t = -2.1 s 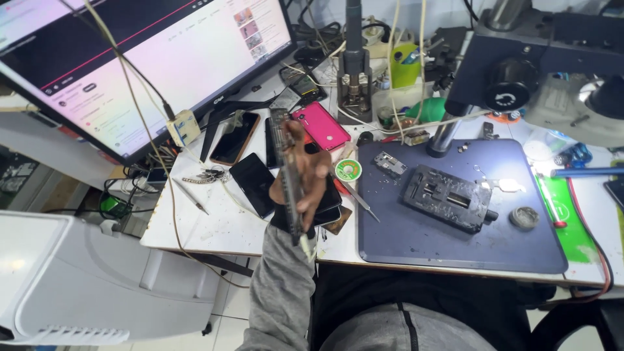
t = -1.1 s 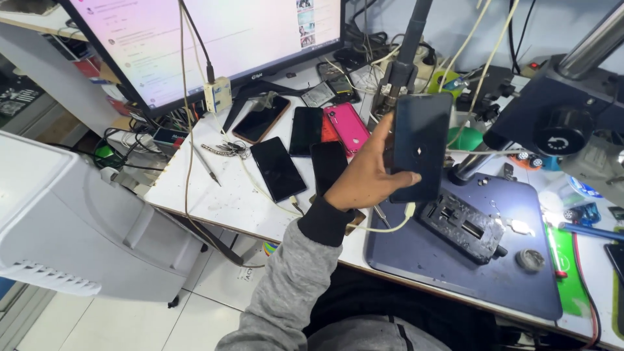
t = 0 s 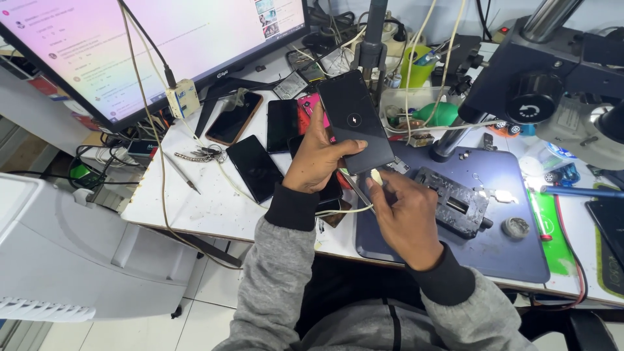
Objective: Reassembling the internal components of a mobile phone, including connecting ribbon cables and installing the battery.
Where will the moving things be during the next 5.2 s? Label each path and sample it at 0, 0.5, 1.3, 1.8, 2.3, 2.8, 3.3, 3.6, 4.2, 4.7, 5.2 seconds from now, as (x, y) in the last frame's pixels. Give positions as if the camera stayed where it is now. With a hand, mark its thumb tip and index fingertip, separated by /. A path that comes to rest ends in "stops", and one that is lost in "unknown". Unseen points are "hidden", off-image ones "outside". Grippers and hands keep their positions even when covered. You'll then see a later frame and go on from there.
opened smartphone with exposed battery: (356, 122) (358, 123) (359, 123) (363, 120) (363, 122) (316, 152) (316, 150) (315, 150) (321, 156) (329, 161) (328, 159)
left hand: (364, 144)/(343, 99) (365, 142)/(346, 101) (371, 142)/(349, 92) (375, 149)/(351, 88) (371, 160)/(345, 93) (368, 174)/(341, 140) (365, 176)/(330, 145) (365, 179)/(331, 148) (377, 185)/(349, 157) (379, 187)/(355, 163) (379, 191)/(351, 161)
right hand: (374, 179)/(375, 176) (376, 180)/(377, 176) (377, 186)/(380, 177) (379, 177)/(375, 178) (377, 178)/(378, 179) (360, 187)/(357, 180) (367, 191)/(363, 183) (362, 192)/(363, 184) (363, 193)/(364, 192) (366, 194)/(367, 196) (371, 195)/(372, 199)

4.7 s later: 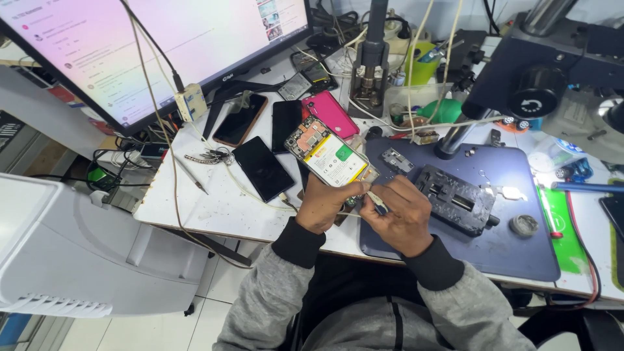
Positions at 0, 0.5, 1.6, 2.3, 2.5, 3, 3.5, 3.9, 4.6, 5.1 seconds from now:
opened smartphone with exposed battery: (330, 158) (330, 156) (417, 234) (443, 305) (442, 309) (443, 309) (450, 306) (452, 308) (449, 307) (442, 307)
left hand: (380, 183)/(357, 160) (380, 187)/(353, 158) (456, 284)/(456, 234) (426, 277)/(435, 251) (428, 279)/(438, 255) (434, 272)/(447, 262) (445, 271)/(459, 264) (446, 272)/(458, 263) (442, 268)/(455, 261) (439, 273)/(449, 262)
right hand: (367, 190)/(368, 192) (372, 191)/(373, 195) (488, 247)/(476, 234) (479, 262)/(462, 251) (477, 264)/(462, 249) (464, 275)/(458, 270) (469, 265)/(460, 253) (467, 265)/(459, 256) (472, 267)/(467, 260) (465, 271)/(448, 256)

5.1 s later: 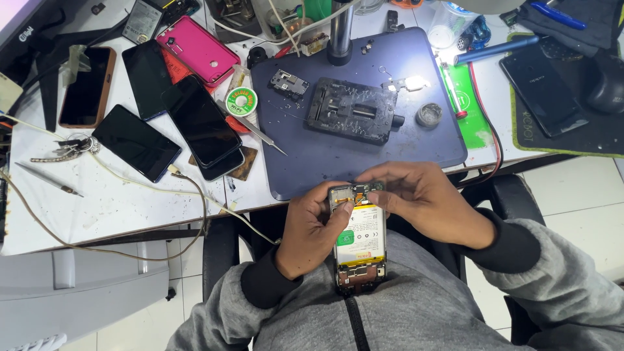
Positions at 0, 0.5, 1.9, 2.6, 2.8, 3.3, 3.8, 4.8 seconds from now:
left hand: (349, 203)/(359, 187) (353, 202)/(359, 192) (351, 207)/(362, 194) (343, 203)/(354, 193) (342, 204)/(354, 193) (341, 202)/(353, 191) (346, 205)/(357, 199) (345, 207)/(356, 202)
right hand: (372, 194)/(357, 182) (370, 190)/(355, 183) (366, 196)/(351, 187) (373, 203)/(370, 191) (370, 203)/(368, 194) (367, 204)/(366, 195) (392, 155)/(390, 155) (362, 208)/(363, 201)

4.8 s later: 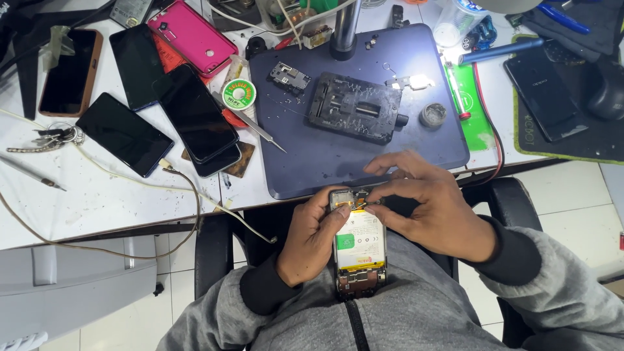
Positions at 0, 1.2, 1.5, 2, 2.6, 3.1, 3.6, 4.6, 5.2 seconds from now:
opened smartphone with exposed battery: (360, 242) (358, 241) (365, 248) (364, 248) (358, 238) (358, 223) (362, 218) (359, 217) (355, 216)
left hand: (347, 207)/(359, 202) (348, 208)/(362, 198) (350, 211)/(364, 202) (350, 215)/(365, 205) (348, 205)/(353, 189) (343, 212)/(344, 184) (344, 213)/(351, 190) (346, 214)/(353, 192) (343, 214)/(347, 191)
right hand: (367, 209)/(367, 202) (372, 212)/(364, 196) (377, 210)/(365, 193) (374, 206)/(367, 202) (366, 217)/(359, 184) (366, 206)/(361, 164) (361, 206)/(364, 164) (360, 201)/(361, 164) (358, 203)/(358, 160)

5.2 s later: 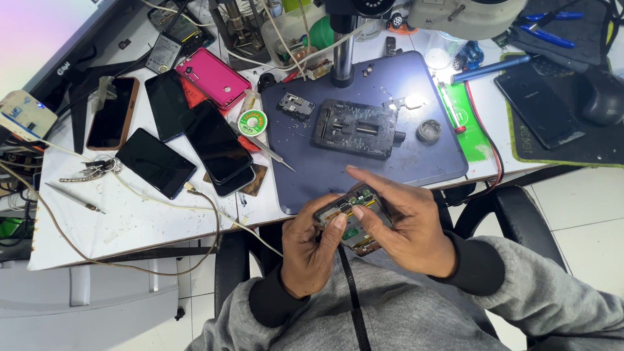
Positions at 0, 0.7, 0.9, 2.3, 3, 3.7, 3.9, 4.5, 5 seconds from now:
right hand: (355, 209)/(353, 170) (355, 205)/(351, 173) (354, 204)/(350, 169) (354, 203)/(348, 170) (358, 202)/(352, 167) (354, 202)/(349, 166) (354, 203)/(349, 168) (353, 200)/(343, 169) (352, 207)/(358, 199)

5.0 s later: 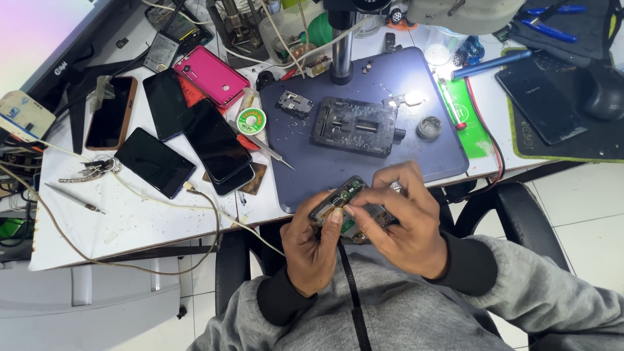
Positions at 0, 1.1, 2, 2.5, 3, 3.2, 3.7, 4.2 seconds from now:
right hand: (350, 207)/(356, 198) (350, 205)/(347, 177) (348, 204)/(345, 183) (347, 204)/(339, 189) (345, 200)/(333, 182) (345, 199)/(336, 181) (346, 199)/(338, 186) (345, 198)/(335, 189)

